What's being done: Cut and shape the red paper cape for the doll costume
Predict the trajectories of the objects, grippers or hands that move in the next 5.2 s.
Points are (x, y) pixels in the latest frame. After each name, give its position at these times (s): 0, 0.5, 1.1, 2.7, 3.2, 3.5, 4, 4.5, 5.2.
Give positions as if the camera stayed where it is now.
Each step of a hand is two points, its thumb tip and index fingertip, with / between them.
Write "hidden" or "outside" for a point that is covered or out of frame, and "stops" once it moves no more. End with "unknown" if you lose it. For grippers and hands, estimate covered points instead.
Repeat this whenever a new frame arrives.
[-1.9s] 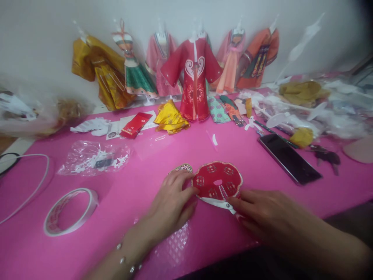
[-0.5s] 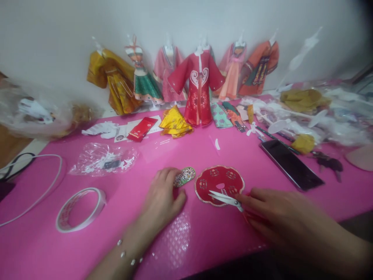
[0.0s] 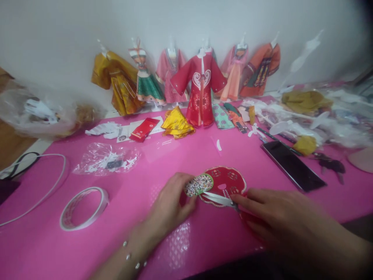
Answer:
speckled oval piece: (199, 185) (203, 191) (204, 192) (204, 192) (186, 176) stops
left hand: (193, 194)/(197, 181) (198, 201)/(202, 184) (198, 202)/(203, 186) (197, 202)/(202, 186) (182, 185)/(184, 171) (181, 185)/(183, 173) (195, 201)/(207, 192) (196, 203)/(208, 194) (197, 204)/(209, 195)
right hand: (249, 213)/(232, 203) (245, 213)/(226, 203) (243, 210)/(225, 202) (243, 208)/(230, 204) (249, 212)/(238, 210) (248, 216)/(238, 215) (244, 216)/(236, 213) stops

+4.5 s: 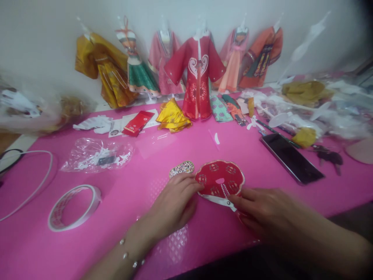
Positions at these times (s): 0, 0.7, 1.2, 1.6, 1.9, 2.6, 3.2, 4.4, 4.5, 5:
red-handled scissors: (233, 206) (232, 207) (237, 197) (235, 198) (232, 198) (226, 202) (226, 202) (232, 207) stops
speckled oval piece: (182, 170) (182, 170) (182, 170) (181, 171) (186, 175) (198, 183) (199, 184) (181, 169) stops
left hand: (193, 199)/(205, 190) (194, 199)/(206, 190) (184, 187)/(190, 174) (177, 181)/(180, 169) (182, 183)/(183, 169) (190, 195)/(197, 177) (192, 196)/(199, 177) (187, 192)/(199, 185) (189, 196)/(203, 189) (190, 197)/(204, 187)
right hand: (242, 209)/(233, 207) (243, 208)/(232, 206) (250, 203)/(240, 200) (246, 204)/(231, 192) (244, 206)/(229, 196) (240, 206)/(224, 198) (238, 203)/(223, 196) (241, 211)/(231, 207) (241, 212)/(231, 207) (240, 209)/(231, 207)

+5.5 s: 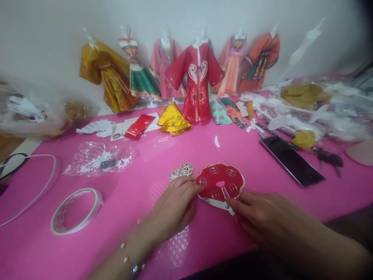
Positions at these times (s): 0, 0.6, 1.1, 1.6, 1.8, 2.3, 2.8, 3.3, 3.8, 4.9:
red scalloped doll cape: (220, 183) (220, 183) (220, 183) (220, 183) (220, 183) (220, 183) (220, 183) (219, 188) (226, 175) (234, 190)
red-handled scissors: (231, 210) (241, 187) (248, 162) (246, 162) (245, 161) (250, 162) stops
left hand: (191, 200)/(205, 191) (191, 196)/(202, 185) (181, 178)/(185, 174) (185, 179)/(189, 177) (187, 177)/(187, 174) (192, 172)/(192, 174) (200, 172)/(200, 176) (208, 177)/(208, 179) (218, 182)/(211, 168) (231, 196)/(221, 191)
right hand: (242, 212)/(231, 210) (252, 199)/(241, 186) (252, 168)/(248, 166) (250, 167)/(245, 168) (247, 166)/(243, 167) (255, 177)/(248, 178) (250, 187)/(241, 187) (211, 176)/(210, 177) (221, 160)/(218, 163) (236, 176)/(234, 182)

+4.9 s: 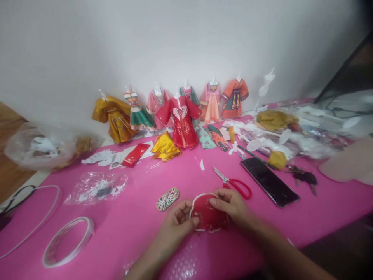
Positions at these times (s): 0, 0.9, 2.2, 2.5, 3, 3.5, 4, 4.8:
red scalloped doll cape: (208, 213) (212, 226) (215, 236) (214, 236) (214, 238) (215, 238) (215, 239) (212, 236)
left hand: (203, 219)/(199, 215) (201, 217)/(198, 225) (207, 220)/(201, 227) (208, 221)/(201, 226) (209, 223)/(202, 229) (210, 225)/(203, 229) (210, 225)/(203, 229) (207, 221)/(201, 226)
right hand: (209, 200)/(212, 206) (207, 211)/(211, 216) (205, 224)/(210, 222) (204, 223)/(210, 222) (205, 227)/(210, 225) (206, 228)/(210, 225) (206, 228)/(210, 225) (210, 222)/(210, 222)

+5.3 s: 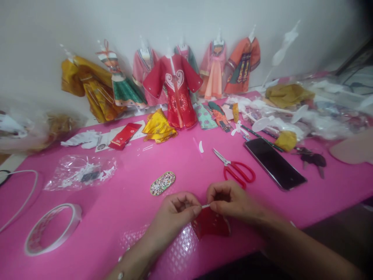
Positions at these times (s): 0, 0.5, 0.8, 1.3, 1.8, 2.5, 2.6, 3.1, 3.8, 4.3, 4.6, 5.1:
red scalloped doll cape: (210, 222) (212, 225) (213, 225) (213, 226) (212, 227) (213, 227) (213, 227) (208, 221) (209, 222) (209, 224) (209, 223) (209, 214)
left hand: (204, 208)/(198, 213) (206, 211)/(198, 215) (207, 212)/(199, 215) (209, 214)/(201, 217) (208, 215)/(199, 218) (209, 215)/(199, 219) (209, 215)/(199, 219) (201, 206)/(196, 211) (201, 207)/(198, 213) (203, 209)/(199, 215) (203, 208)/(198, 213) (199, 202)/(196, 206)
right hand: (209, 210)/(211, 209) (208, 214)/(209, 211) (207, 215)/(208, 212) (207, 215)/(209, 212) (205, 217)/(209, 213) (206, 217)/(210, 214) (205, 216)/(209, 214) (209, 206)/(213, 210) (207, 207)/(207, 213) (209, 209)/(210, 214) (209, 207)/(210, 212) (208, 199)/(211, 203)

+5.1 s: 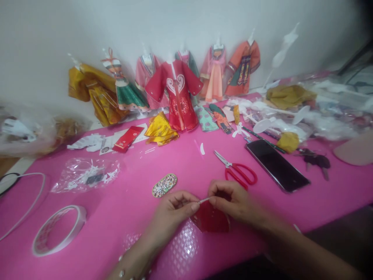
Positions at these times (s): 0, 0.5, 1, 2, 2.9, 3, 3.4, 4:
red scalloped doll cape: (210, 216) (209, 219) (207, 210) (211, 219) (205, 221) (201, 216) (189, 196) (205, 202)
left hand: (201, 204)/(198, 208) (202, 202)/(195, 211) (192, 194)/(195, 207) (161, 177)/(163, 170) (202, 216)/(194, 219) (196, 209)/(195, 212) (180, 197)/(187, 185) (194, 200)/(201, 196)
right hand: (210, 201)/(213, 205) (207, 209)/(211, 209) (206, 200)/(208, 196) (205, 209)/(204, 205) (191, 205)/(188, 203) (197, 192)/(195, 186) (215, 237)/(212, 233) (222, 199)/(208, 195)

